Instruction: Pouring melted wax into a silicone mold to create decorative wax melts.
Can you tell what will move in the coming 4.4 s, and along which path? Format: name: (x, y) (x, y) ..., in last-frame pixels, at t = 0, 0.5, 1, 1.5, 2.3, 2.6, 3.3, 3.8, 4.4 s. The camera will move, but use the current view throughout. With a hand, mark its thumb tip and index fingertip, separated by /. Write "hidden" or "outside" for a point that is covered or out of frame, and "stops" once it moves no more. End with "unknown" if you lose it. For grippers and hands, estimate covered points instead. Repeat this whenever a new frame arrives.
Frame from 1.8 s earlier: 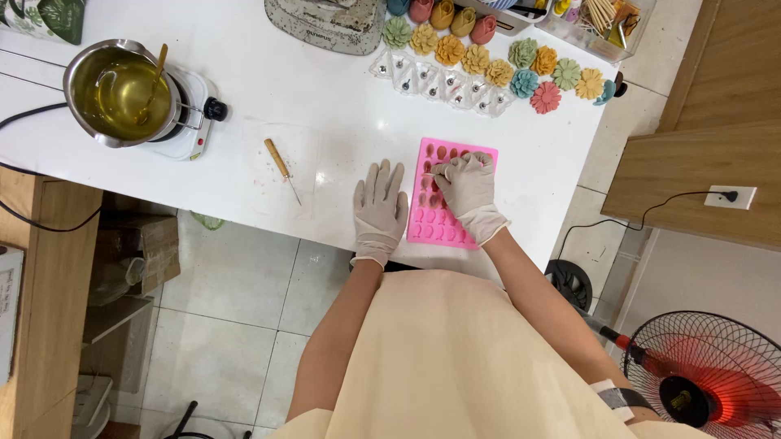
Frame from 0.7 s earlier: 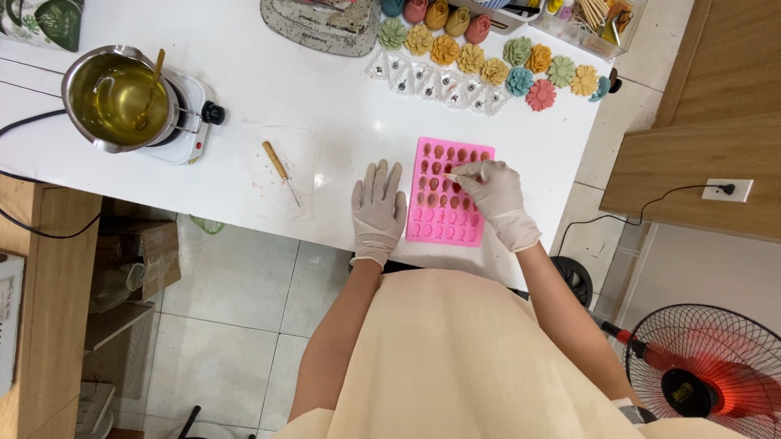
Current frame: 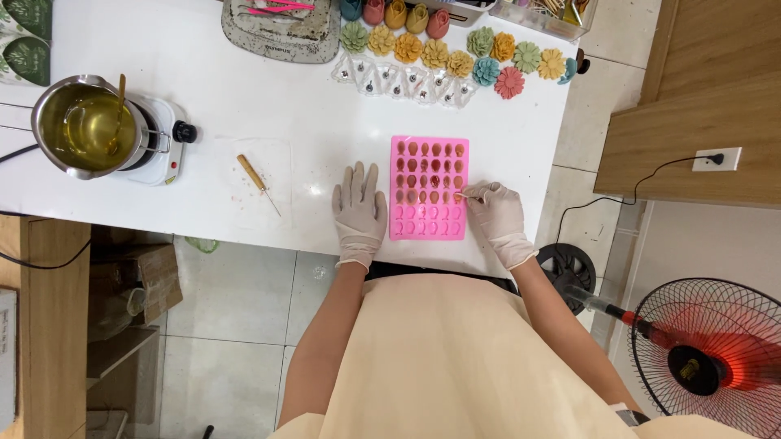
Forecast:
small thin wooden stick: (461, 194) (464, 194) (474, 195) (447, 181) (417, 172) (416, 174) (415, 183) (460, 189) (469, 196)
right hand: (468, 200)/(465, 194) (474, 202)/(464, 193) (482, 204)/(476, 198) (455, 188)/(455, 183) (423, 176)/(421, 171) (423, 177)/(420, 173) (423, 185)/(420, 180) (468, 192)/(465, 186) (475, 203)/(473, 195)

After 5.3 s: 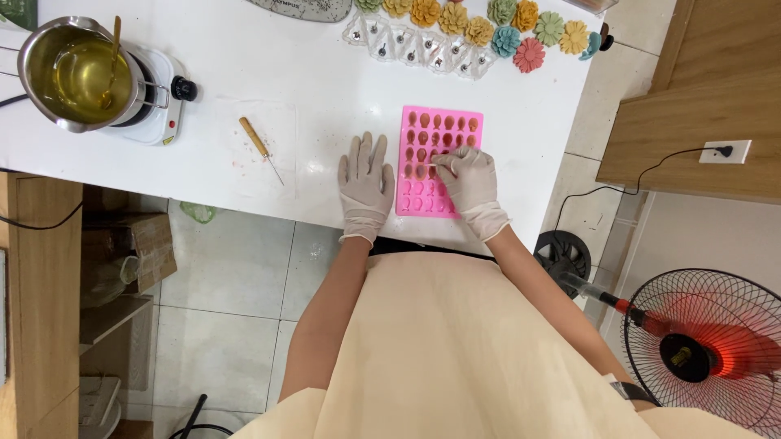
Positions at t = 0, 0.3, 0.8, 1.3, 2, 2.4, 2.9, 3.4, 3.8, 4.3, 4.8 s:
small thin wooden stick: (431, 165) (415, 160) (412, 162) (414, 163) (416, 163) (415, 168) (415, 175) (420, 180) (469, 178) stops
right hand: (438, 169)/(436, 162) (422, 165)/(420, 159) (419, 166)/(414, 158) (424, 167)/(418, 160) (426, 167)/(421, 162) (425, 172)/(420, 166) (419, 177)/(421, 174) (428, 183)/(425, 177) (478, 184)/(475, 178) stops

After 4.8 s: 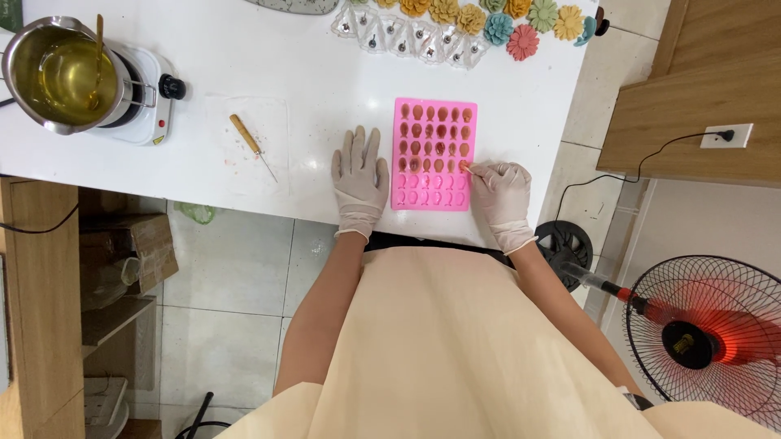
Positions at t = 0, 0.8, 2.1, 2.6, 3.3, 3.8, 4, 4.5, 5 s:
small thin wooden stick: (470, 169) (469, 168) (425, 166) (421, 164) (418, 161) (423, 167) (432, 160) stops
right hand: (471, 175)/(473, 172) (473, 176)/(475, 175) (428, 166)/(429, 165) (423, 163)/(428, 165) (421, 164)/(422, 164) (432, 171)/(430, 167) (437, 165)/(438, 160) stops

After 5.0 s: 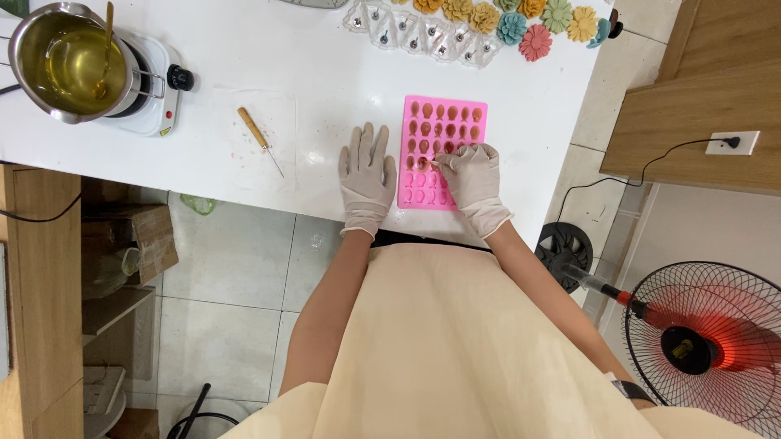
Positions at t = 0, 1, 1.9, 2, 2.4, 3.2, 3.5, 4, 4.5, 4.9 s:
small thin wooden stick: (433, 162) (427, 171) (420, 170) (422, 171) (427, 168) (432, 178) (430, 179) (417, 175) stops
right hand: (439, 164)/(439, 160) (433, 176)/(435, 173) (425, 174)/(429, 173) (426, 176)/(429, 176) (431, 172)/(432, 165) (437, 180)/(438, 176) (432, 181)/(436, 179) (421, 176)/(425, 172) (424, 178)/(429, 175) (423, 171)/(431, 171)

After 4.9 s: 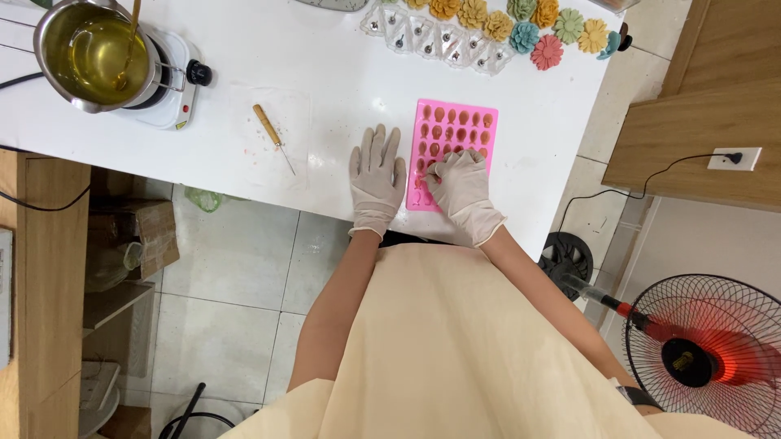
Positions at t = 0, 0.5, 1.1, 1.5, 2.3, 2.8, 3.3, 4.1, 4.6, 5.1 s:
small thin wooden stick: (423, 178) (421, 182) (424, 178) (421, 183) (422, 179) (421, 181) (478, 167) (473, 160) (415, 156) (424, 161)
left hand: (398, 161)/(394, 129) (398, 162)/(393, 130) (398, 162)/(394, 131) (397, 162)/(392, 130) (410, 203)/(397, 172) (412, 201)/(400, 171) (407, 193)/(395, 167) (417, 201)/(408, 177) (419, 205)/(410, 175) (422, 205)/(415, 174)
right hand: (429, 175)/(437, 175) (425, 182)/(430, 177) (429, 176)/(434, 172) (428, 183)/(431, 179) (428, 177)/(431, 175) (425, 179)/(428, 177) (490, 166)/(483, 165) (483, 162)/(480, 156) (429, 148)/(427, 148) (429, 152)/(429, 151)

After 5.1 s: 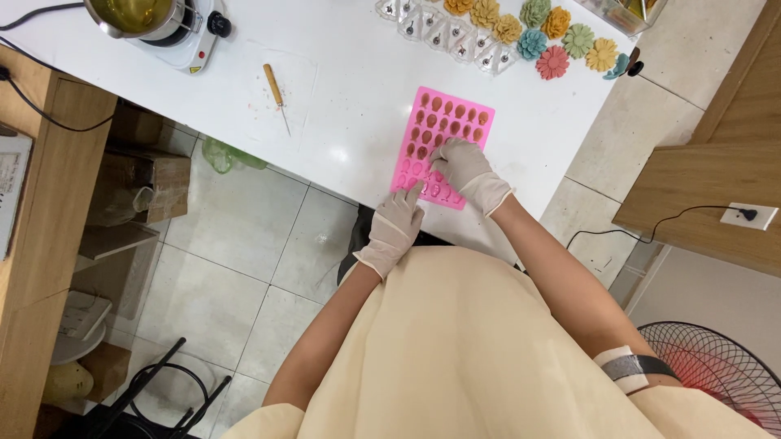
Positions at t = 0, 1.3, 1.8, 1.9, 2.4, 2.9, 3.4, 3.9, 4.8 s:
small thin wooden stick: (431, 171) (467, 160) (464, 162) (466, 157) (460, 157) (447, 159) (445, 167) (448, 173) (459, 171)
left hand: (420, 212)/(419, 181) (545, 297)/(534, 245) unknown
right hand: (437, 163)/(437, 162) (476, 161)/(475, 153) (472, 167)/(468, 162) (473, 162)/(469, 159) (465, 160)/(467, 154) (457, 162)/(450, 155) (455, 169)/(447, 163) (455, 171)/(451, 167) (471, 171)/(468, 167)

